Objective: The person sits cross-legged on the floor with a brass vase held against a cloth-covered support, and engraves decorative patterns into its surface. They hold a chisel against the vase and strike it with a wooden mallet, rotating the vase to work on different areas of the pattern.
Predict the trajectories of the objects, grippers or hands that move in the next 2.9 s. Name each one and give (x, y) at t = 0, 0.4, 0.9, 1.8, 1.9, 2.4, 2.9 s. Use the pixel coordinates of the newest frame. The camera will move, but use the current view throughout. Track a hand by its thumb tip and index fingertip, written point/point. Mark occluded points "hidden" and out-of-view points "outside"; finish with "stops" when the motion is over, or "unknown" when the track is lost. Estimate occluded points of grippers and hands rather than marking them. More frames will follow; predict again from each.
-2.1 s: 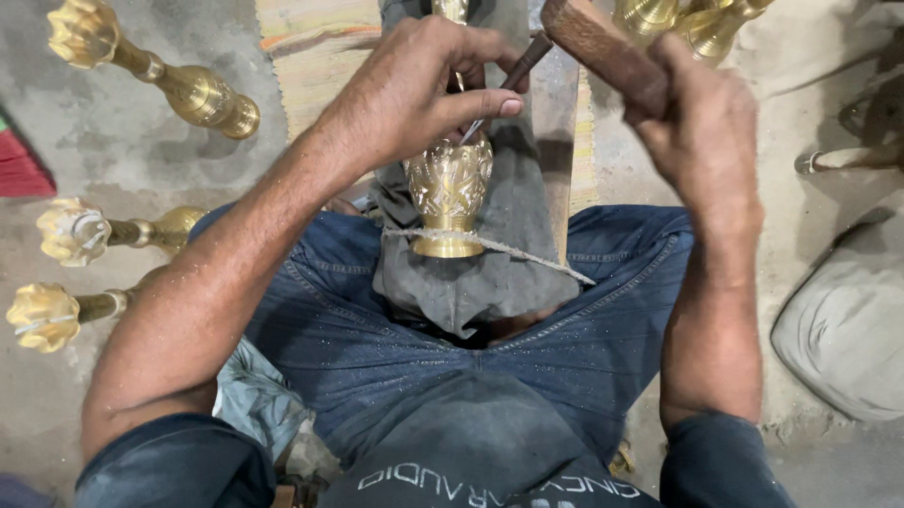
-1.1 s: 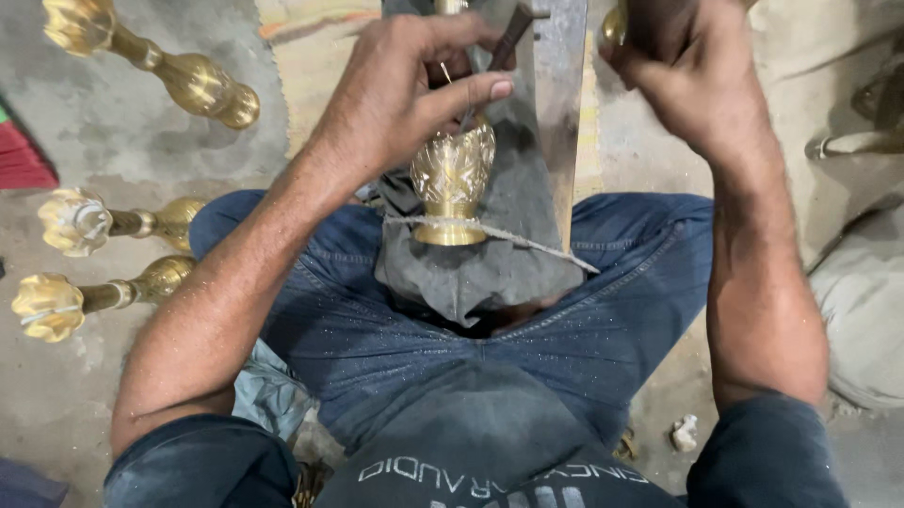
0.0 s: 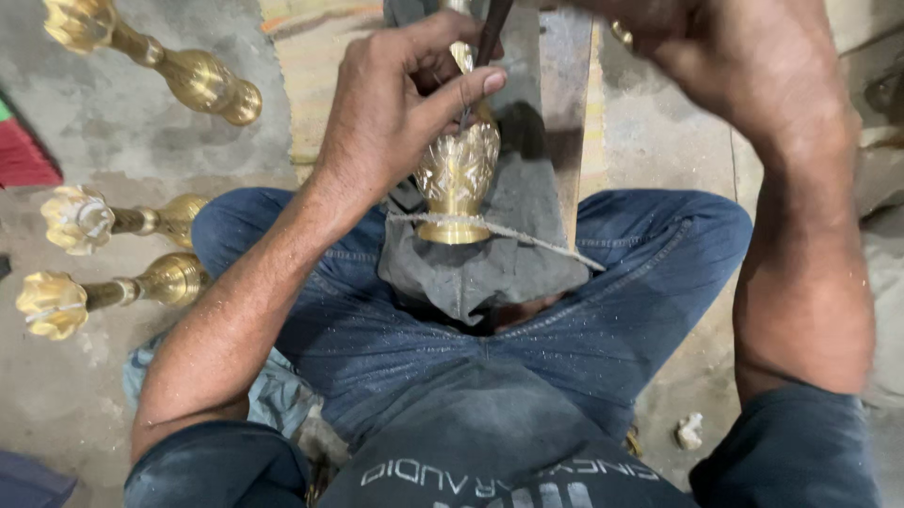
metal chisel: (484, 51) (481, 53) (474, 60) (482, 88) (481, 90) (482, 94) (480, 110)
wooden mallet: (621, 8) (605, 23) (629, 30) (682, 44) (598, 45) (679, 50) (591, 66)
left hand: (492, 75)/(486, 36) (487, 84)/(482, 44) (485, 94)/(478, 56) (494, 122)/(484, 74) (492, 119)/(486, 72) (493, 125)/(485, 82) (489, 138)/(483, 96)

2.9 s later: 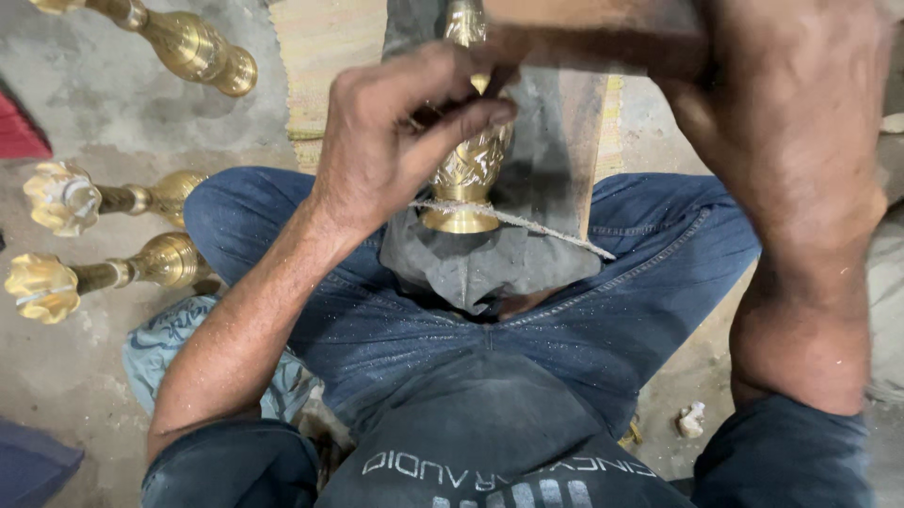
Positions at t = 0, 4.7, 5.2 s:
left hand: (499, 115)/(494, 68) (442, 164)/(413, 160) (436, 176)/(416, 173)

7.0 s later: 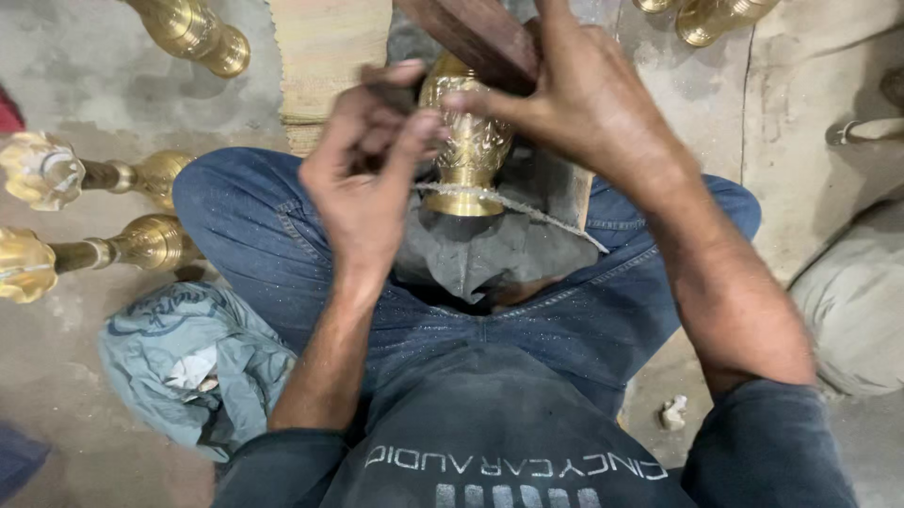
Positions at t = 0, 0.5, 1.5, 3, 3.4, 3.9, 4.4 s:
metal chisel: (403, 96) (458, 101) (461, 96) hidden hidden hidden hidden
wooden mallet: (480, 37) (560, 31) (556, 30) (484, 70) (504, 92) (439, 137) (495, 145)
engraved brass vase: (466, 124) (474, 101) stops
left hand: (425, 117)/(401, 77) (477, 122)/(462, 98) (479, 122)/(454, 101) (465, 143)/(443, 130) (466, 148)/(440, 136) (459, 180)/(440, 163) (460, 177)/(445, 167)
right hand: (462, 107)/outside (659, 37)/outside (631, 43)/(670, 46) (654, 66)/(644, 48) (661, 83)/(639, 40) (654, 100)/(632, 82) (610, 120)/(598, 75)

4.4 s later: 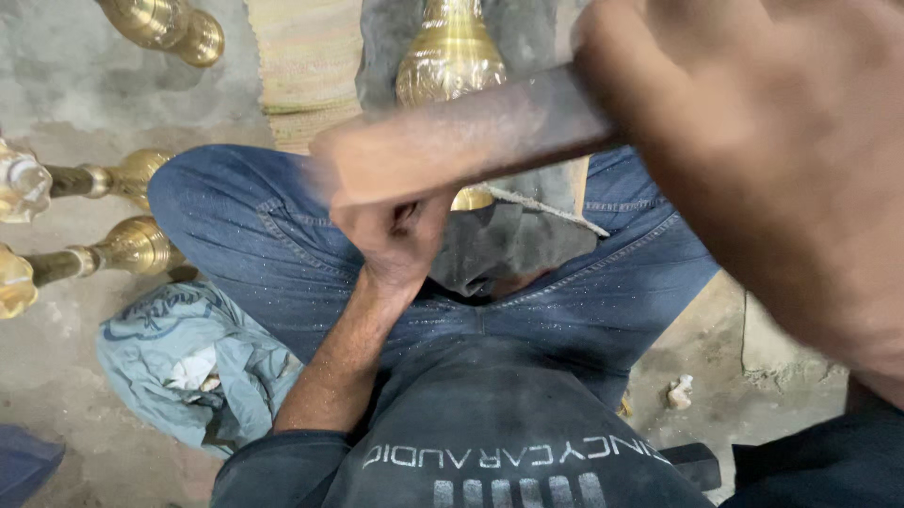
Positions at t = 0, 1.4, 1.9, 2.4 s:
metal chisel: hidden (393, 47) (404, 61) hidden
wooden mallet: (480, 134) outside hidden hidden
left hand: (451, 164)/(433, 155) (422, 48)/(401, 58) (440, 61)/(418, 83) (442, 81)/(416, 85)
right hand: (606, 100)/(591, 51) outside unknown

